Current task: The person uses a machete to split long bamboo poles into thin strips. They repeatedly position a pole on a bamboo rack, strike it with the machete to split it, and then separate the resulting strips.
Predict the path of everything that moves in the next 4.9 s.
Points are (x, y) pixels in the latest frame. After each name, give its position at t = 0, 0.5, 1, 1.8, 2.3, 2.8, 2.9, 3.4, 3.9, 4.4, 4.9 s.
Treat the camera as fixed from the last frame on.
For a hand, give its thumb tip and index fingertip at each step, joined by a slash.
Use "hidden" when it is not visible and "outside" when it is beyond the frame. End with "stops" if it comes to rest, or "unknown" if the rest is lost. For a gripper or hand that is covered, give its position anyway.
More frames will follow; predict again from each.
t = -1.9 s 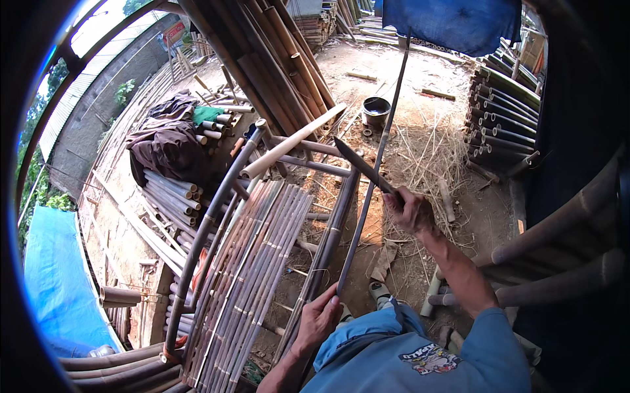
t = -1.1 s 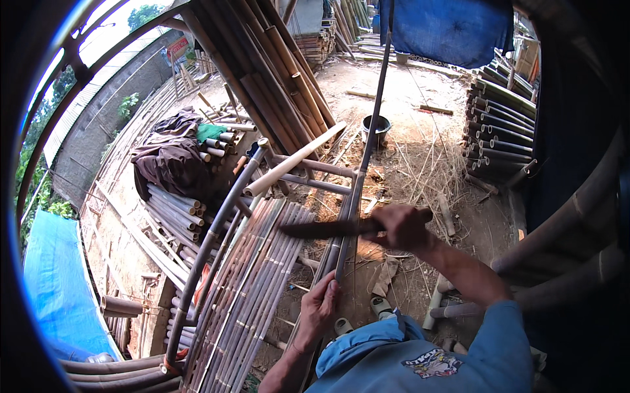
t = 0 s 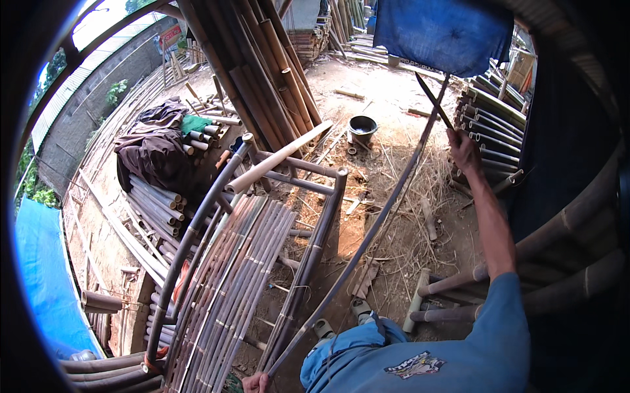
machete: (441, 113) (481, 140) (392, 188) (365, 224) (353, 239) (350, 259) (398, 169) (389, 189) (331, 246) (386, 176) (354, 223)
thin bamboo strip: (372, 233) (345, 239) (372, 232) (352, 228) (348, 225) (357, 220) (357, 225) (364, 240) (323, 219) (350, 238) (340, 235)
left hand: (269, 377)/(269, 380) (278, 365)/(280, 361) (327, 334)/(338, 332) (323, 321)/(325, 315) (324, 315)/(332, 321) (316, 340)/(321, 343) (313, 351)/(318, 354) (321, 340)/(330, 332) (320, 289)/(321, 281) (312, 352)/(319, 349) (323, 320)/(330, 328)
right hand: (443, 133)/(450, 143) (465, 138)/(471, 150) (375, 197)/(377, 208) (368, 234)/(384, 233) (356, 256)/(372, 250) (371, 238)/(384, 231) (398, 191)/(407, 203) (368, 203)/(369, 215) (337, 253)/(357, 244) (386, 186)/(400, 193) (359, 233)/(377, 233)

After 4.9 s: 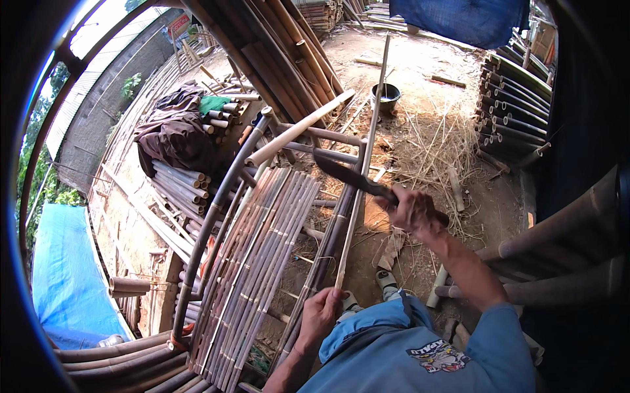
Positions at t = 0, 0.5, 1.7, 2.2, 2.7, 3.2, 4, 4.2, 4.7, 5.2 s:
machete: (374, 189) (384, 176) (362, 194) (425, 125) (375, 187) (448, 109) (366, 196) (368, 192) (447, 100) (383, 198)
thin bamboo strip: (358, 201) (369, 207) (351, 212) (371, 234) (368, 208) (382, 224) (362, 211) (367, 213) (355, 238) (373, 208)
left hand: (339, 292)/(346, 300) (318, 334)/(324, 337) (335, 285)/(339, 279) (324, 343)/(328, 333) (349, 290)/(350, 274) (328, 345)/(332, 331) (350, 282)/(354, 274) (351, 291)/(354, 284) (338, 332)/(341, 323) (375, 249)/(372, 238)
right hand: (379, 199)/(399, 201) (400, 198)/(412, 191) (364, 212)/(383, 205) (433, 136)/(443, 151) (378, 210)/(397, 205) (453, 118)/(460, 138) (379, 201)/(393, 203) (384, 196)/(396, 194) (447, 110)/(452, 134) (393, 217)/(405, 210)

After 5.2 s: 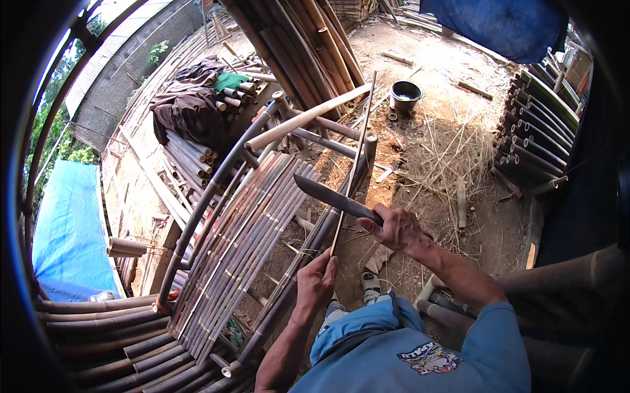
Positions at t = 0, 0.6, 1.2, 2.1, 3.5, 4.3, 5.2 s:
machete: (354, 208) (377, 175) (468, 153) (282, 242) (250, 258) (189, 348) (297, 280)
thin bamboo strip: (342, 216) (356, 231) (289, 267) (221, 301) (235, 325) (239, 335) (264, 318)
left hand: (334, 259)/(335, 247) (332, 306)/(333, 294) (256, 349)/(260, 343) outside/(124, 392) (209, 368)/(214, 363) (227, 343)/(231, 342) (247, 336)/(250, 339)
right hand: (357, 231)/(377, 224) (379, 193)/(398, 193) (455, 152)/(468, 170) (275, 235)/(279, 238) (246, 259)/(244, 256) (197, 358)/(198, 355) (298, 287)/(303, 283)

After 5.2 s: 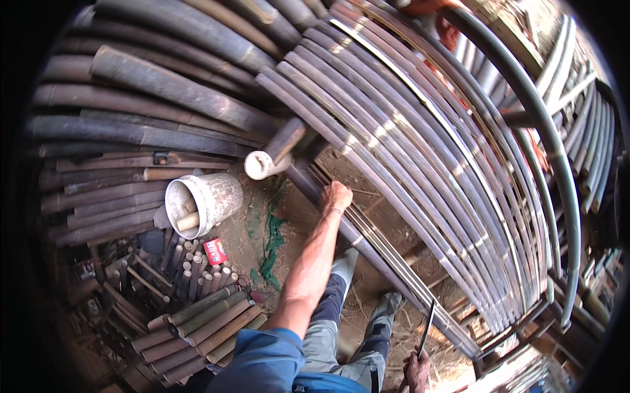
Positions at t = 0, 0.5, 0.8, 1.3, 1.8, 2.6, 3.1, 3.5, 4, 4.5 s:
machete: (421, 346) (394, 374) (381, 383) (363, 389) (355, 385) (448, 384) (479, 357) (441, 374) (446, 366) (390, 388)
thin bamboo strip: (379, 246) (404, 278) (427, 302) (442, 314) (428, 305) (410, 299) (399, 288) (385, 264) stops
thin bamboo strip: (399, 201) (399, 201) (399, 201) (399, 201) (399, 201) (399, 201) (399, 201) (441, 262) (456, 292) (463, 301)
thin bamboo strip: (443, 123) (443, 123) (443, 123) (443, 123) (443, 123) (443, 123) (443, 123) (443, 123) (443, 123) (470, 191)
left hand: (344, 189)/(335, 189) (398, 291)/(412, 284) (432, 318)/(441, 309) (410, 377)/(407, 375) (441, 320)/(443, 319) (441, 331)/(450, 315) (443, 326)/(448, 314) (456, 280)/(462, 278) (452, 296)/(465, 290) (478, 178)/(479, 174)
right hand: (414, 353)/(415, 347) (387, 377)/(387, 373) (373, 385)/(372, 383) (360, 389)/(358, 387) (351, 386)/(349, 384) (447, 384)/(449, 382) (477, 364)/(478, 360) (433, 376)/(430, 379) (430, 379)/(431, 379) (379, 386)/(378, 387)

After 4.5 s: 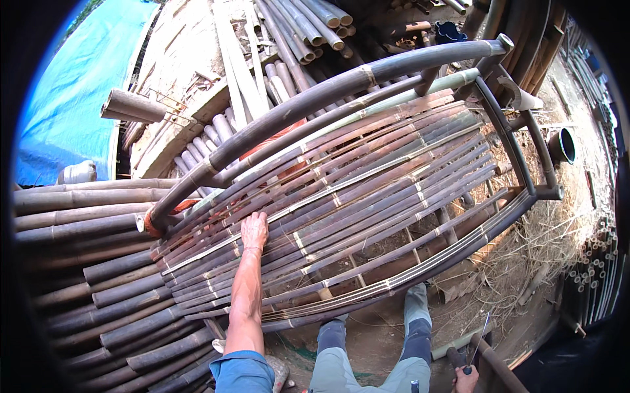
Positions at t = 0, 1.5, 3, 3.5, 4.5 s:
machete: (474, 354) (543, 386) (557, 355) (496, 335) hidden
thin bamboo strip: (315, 198) hidden hidden hidden (535, 332)
right hand: (458, 366)/(459, 367) outside (538, 381)/(536, 381) (490, 340)/(485, 345) (500, 322)/(497, 324)

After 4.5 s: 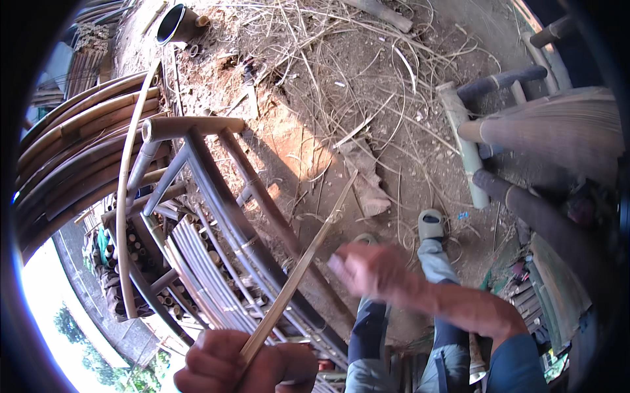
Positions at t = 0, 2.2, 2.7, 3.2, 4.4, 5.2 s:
machete: hidden (365, 177) (363, 177) (368, 172) hidden outside
thin bamboo strip: (281, 303) hidden hidden (302, 268) outside outside
right hand: (332, 268)/(342, 264) (374, 186)/(383, 184) (369, 184)/(377, 183) (381, 186)/(388, 184) unknown

